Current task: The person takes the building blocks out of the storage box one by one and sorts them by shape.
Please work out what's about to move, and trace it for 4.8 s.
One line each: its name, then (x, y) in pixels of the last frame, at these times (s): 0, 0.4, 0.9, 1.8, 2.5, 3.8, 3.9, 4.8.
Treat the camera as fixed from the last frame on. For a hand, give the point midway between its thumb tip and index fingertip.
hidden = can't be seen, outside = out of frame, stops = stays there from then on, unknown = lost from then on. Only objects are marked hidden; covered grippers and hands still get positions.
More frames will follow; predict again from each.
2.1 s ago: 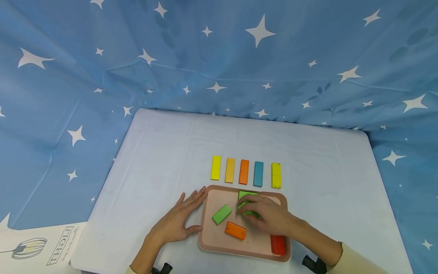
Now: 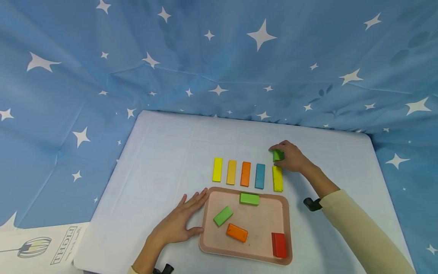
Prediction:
green block: (249, 199) (249, 199) (249, 199) (248, 198) (245, 199) (262, 150) stops
right hand: (276, 157) (276, 156) (256, 182) (248, 206) (248, 200) (264, 149) stops

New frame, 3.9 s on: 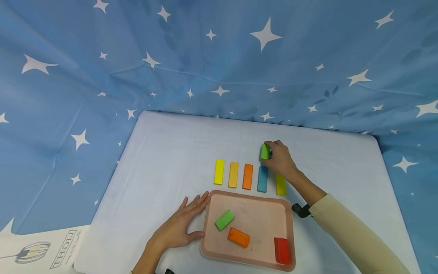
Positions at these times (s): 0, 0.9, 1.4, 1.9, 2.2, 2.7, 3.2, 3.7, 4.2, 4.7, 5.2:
green block: (224, 220) (224, 220) (224, 220) (224, 220) (224, 220) (220, 220) (220, 222) (222, 219) (228, 199) (240, 153) (246, 149)
right hand: (267, 151) (268, 152) (268, 150) (242, 177) (225, 206) (220, 216) (220, 220) (224, 217) (226, 200) (241, 155) (249, 149)

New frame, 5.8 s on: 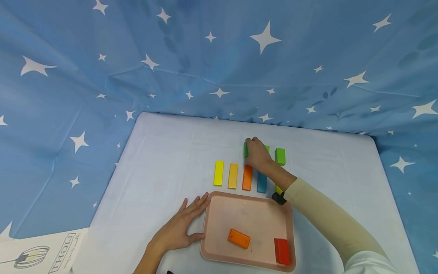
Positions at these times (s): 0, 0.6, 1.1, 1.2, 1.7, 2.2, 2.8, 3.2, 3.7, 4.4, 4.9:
orange block: (240, 238) (240, 238) (240, 238) (240, 238) (240, 238) (240, 240) (240, 238) (237, 224) (235, 166) (232, 148) (231, 150)
right hand: (250, 150) (251, 149) (243, 181) (243, 195) (242, 243) (241, 246) (242, 245) (240, 231) (232, 170) (231, 148) (232, 148)

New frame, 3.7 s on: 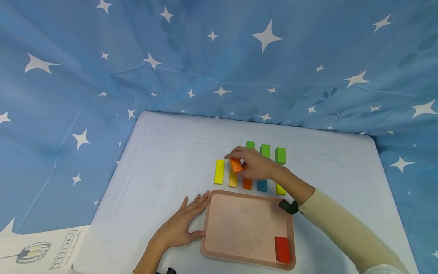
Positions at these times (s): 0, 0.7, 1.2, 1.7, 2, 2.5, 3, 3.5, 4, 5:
orange block: (236, 164) (233, 147) (232, 148) (233, 150) (236, 147) stops
red block: (282, 250) (282, 250) (282, 250) (282, 250) (282, 250) (282, 250) (282, 250) (280, 255) (276, 251) (269, 244)
right hand: (233, 168) (231, 147) (232, 147) (233, 149) (232, 148) (244, 164) (263, 207) (280, 247) (277, 266) (265, 246)

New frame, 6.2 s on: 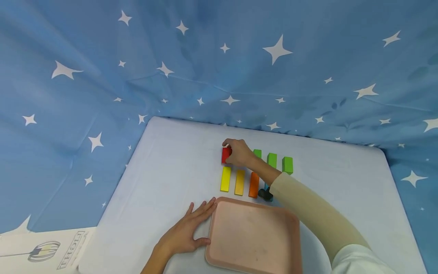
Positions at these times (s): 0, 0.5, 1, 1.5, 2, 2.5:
right hand: (227, 154) (221, 156) (219, 160) (225, 157) stops

